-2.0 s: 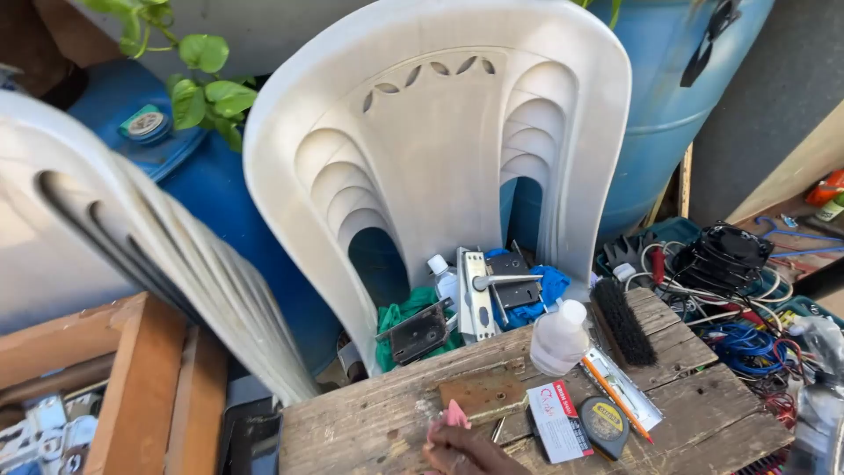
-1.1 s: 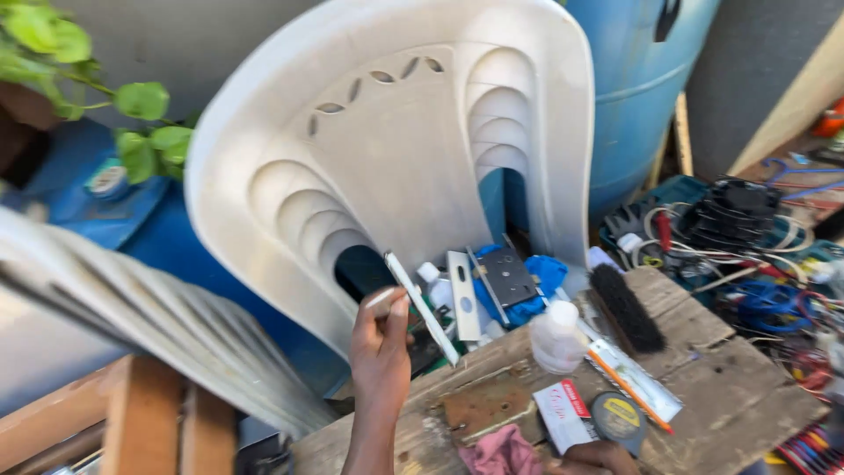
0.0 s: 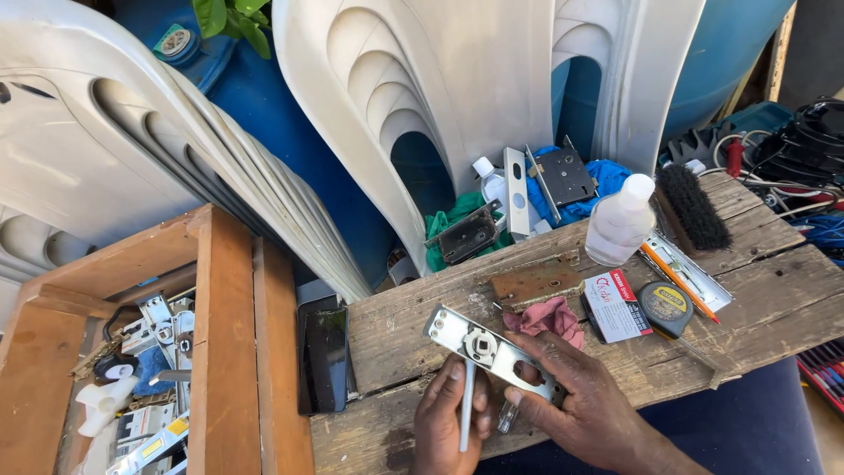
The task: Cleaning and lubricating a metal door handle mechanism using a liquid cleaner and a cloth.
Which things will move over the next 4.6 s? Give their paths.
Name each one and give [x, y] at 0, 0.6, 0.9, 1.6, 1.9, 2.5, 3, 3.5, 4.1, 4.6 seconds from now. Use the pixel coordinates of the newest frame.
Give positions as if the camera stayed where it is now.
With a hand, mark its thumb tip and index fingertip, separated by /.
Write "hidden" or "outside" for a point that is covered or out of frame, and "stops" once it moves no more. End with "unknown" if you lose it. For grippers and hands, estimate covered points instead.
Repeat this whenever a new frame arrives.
silver lever door handle with backplate: [489, 354] [487, 351] [493, 341] [507, 324] [500, 323] [510, 321] [472, 348] [500, 358] [497, 364] [511, 364]
large clear bottle with white cap: [620, 223] [620, 223] [620, 223] [620, 223] [620, 223] [620, 223] [620, 223] [623, 218] [610, 332] [610, 318]
left hand: [459, 367]/[480, 359] [439, 363]/[461, 349] [422, 357]/[450, 340] [479, 373]/[514, 367] [489, 366]/[519, 361] [408, 369]/[453, 343] [492, 348]/[474, 311] [484, 360]/[460, 317] [415, 347]/[504, 354] [429, 345]/[517, 358]
right hand: [512, 391]/[507, 337] [505, 389]/[505, 333] [509, 381]/[505, 322] [521, 368]/[528, 314] [511, 366]/[525, 312] [517, 364]/[525, 316] [530, 382]/[522, 338] [601, 242]/[636, 217] [600, 308]/[595, 258] [590, 299]/[576, 278]

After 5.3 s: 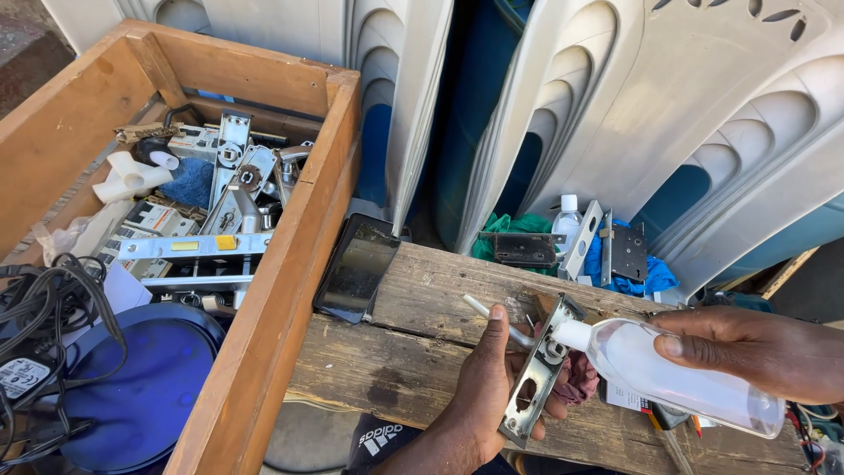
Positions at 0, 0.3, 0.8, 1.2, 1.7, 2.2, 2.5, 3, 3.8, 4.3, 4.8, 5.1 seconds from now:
silver lever door handle with backplate: [543, 368] [548, 371] [547, 371] [544, 368] [544, 371] [554, 380] [555, 382] [553, 382] [555, 388] [555, 389] [539, 382] [523, 375]
large clear bottle with white cap: [670, 371] [677, 369] [679, 371] [685, 382] [679, 406] [685, 411] [684, 415] [689, 408] [670, 406] [668, 403] [688, 369] [725, 315]
left hand: [497, 309]/[563, 366] [499, 308]/[561, 341] [496, 312]/[563, 347] [492, 309]/[558, 345] [494, 315]/[569, 357] [505, 320]/[576, 361] [504, 318]/[578, 368] [504, 320]/[576, 368] [509, 327]/[575, 377] [505, 325]/[573, 374] [501, 317]/[562, 361] [487, 318]/[531, 342]
right hand: [665, 342]/[644, 315] [670, 340]/[651, 314] [667, 341]/[647, 318] [691, 355]/[671, 316] [701, 383]/[666, 346] [702, 388]/[666, 357] [704, 391]/[670, 356] [711, 382]/[678, 340] [687, 381]/[655, 340] [683, 382]/[651, 341] [718, 386]/[677, 342] [707, 332]/[723, 311]

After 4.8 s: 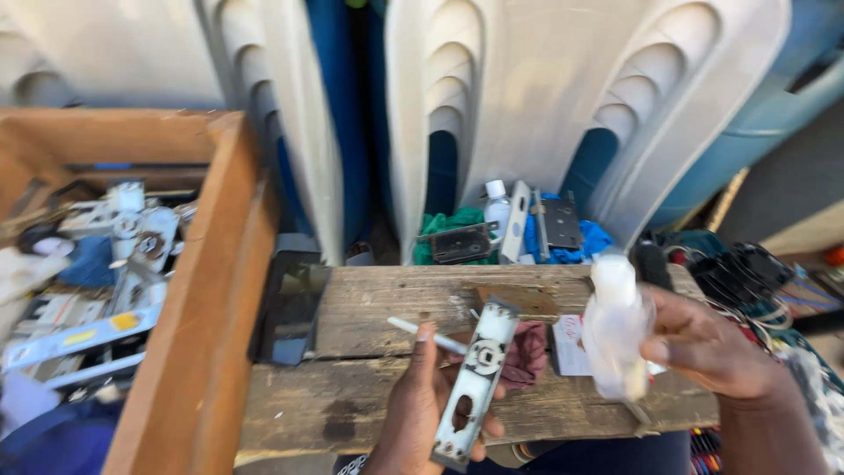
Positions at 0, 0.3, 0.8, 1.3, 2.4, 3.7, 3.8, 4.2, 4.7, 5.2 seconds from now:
silver lever door handle with backplate: [477, 380] [467, 375] [478, 377] [485, 408] [408, 410] [451, 443] [441, 427] [457, 436] [422, 410] [405, 402]
large clear bottle with white cap: [617, 330] [644, 268] [610, 277] stops
left hand: [428, 326]/[498, 352] [419, 328]/[473, 339] [434, 326]/[486, 344] [468, 341]/[503, 372] [374, 305]/[404, 324] [423, 318]/[457, 343] [415, 317]/[445, 337] [434, 327]/[460, 348] [396, 298]/[427, 323] [394, 287]/[422, 314]
right hand: [642, 340]/[605, 306] [630, 289]/[642, 265] [601, 296]/[619, 268] [540, 343]/[525, 379] [497, 395]/[466, 383] [469, 364]/[452, 345] [465, 358]/[449, 344] [470, 359]/[458, 371] [484, 364]/[469, 370] [490, 382]/[480, 388]

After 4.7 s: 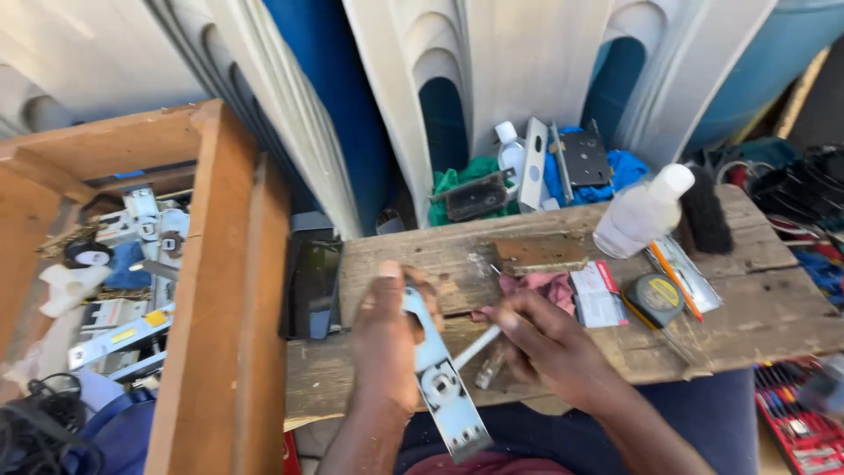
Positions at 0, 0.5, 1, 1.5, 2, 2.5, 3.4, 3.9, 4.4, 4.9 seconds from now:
silver lever door handle with backplate: [438, 369] [420, 364] [434, 363] [426, 371] [408, 342] [425, 361] [442, 349] [447, 349] [433, 306] [457, 271]
left hand: [396, 263]/[433, 284] [392, 252]/[425, 275] [411, 246]/[442, 273] [414, 254]/[445, 282] [377, 235]/[408, 256] [402, 249]/[432, 273] [435, 246]/[463, 268] [440, 244]/[468, 268] [378, 234]/[408, 240] [384, 283]/[386, 283]
right hand: [501, 317]/[487, 324] [509, 335]/[500, 341] [539, 265]/[495, 275] [467, 290]/[466, 282] [504, 325]/[483, 315] [506, 283]/[502, 285] [549, 318]/[536, 304] [526, 338]/[523, 323] [526, 310]/[517, 310] [527, 231]/[497, 227]

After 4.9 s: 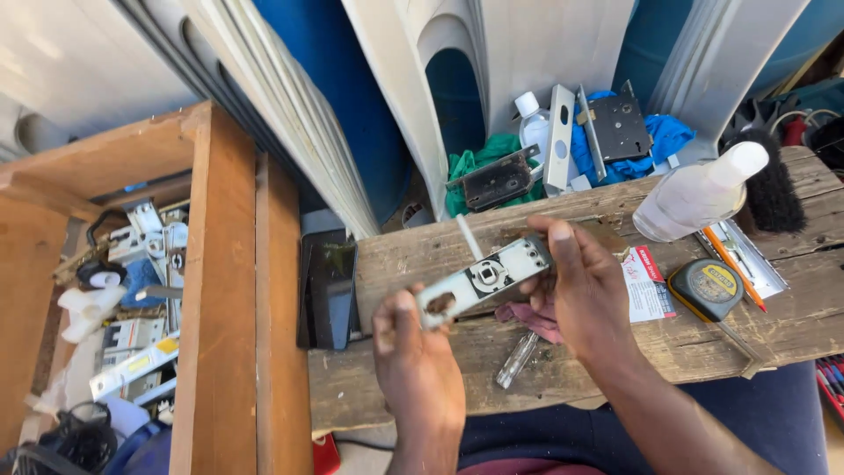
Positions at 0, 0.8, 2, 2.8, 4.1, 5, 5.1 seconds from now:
silver lever door handle with backplate: [481, 281] [475, 257] [499, 241] [494, 238] [502, 231] stops
left hand: [402, 299]/[404, 297] [478, 286]/[482, 284] [473, 338]/[458, 338] [430, 280]/[399, 240] [453, 291]/[430, 258] [440, 289]/[396, 242] [445, 299]/[423, 262]
right hand: [559, 234]/[523, 227] [492, 281]/[473, 300] [476, 277]/[504, 279] [481, 285]/[497, 274] stops

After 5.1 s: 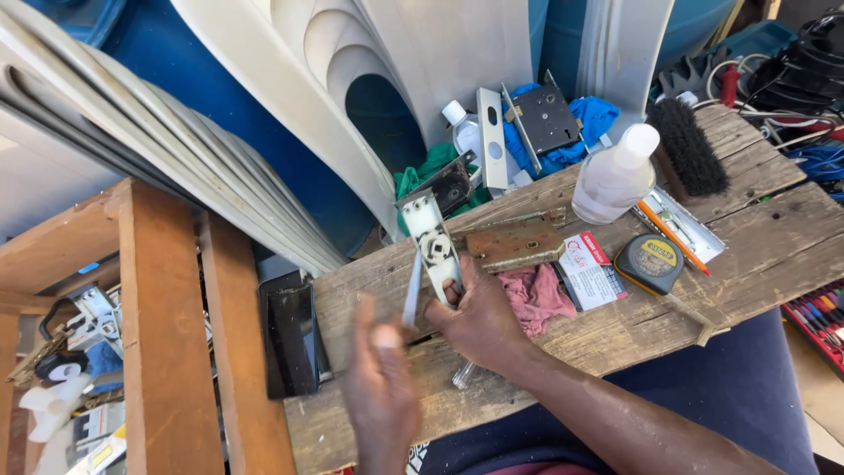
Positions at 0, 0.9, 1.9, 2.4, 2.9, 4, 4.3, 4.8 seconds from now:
left hand: [385, 334]/[364, 298] [368, 329]/[316, 294] [365, 340]/[316, 299] [371, 332]/[325, 292] [378, 335]/[328, 292] [401, 319]/[376, 285] [376, 348]/[371, 332] [386, 338]/[354, 307]

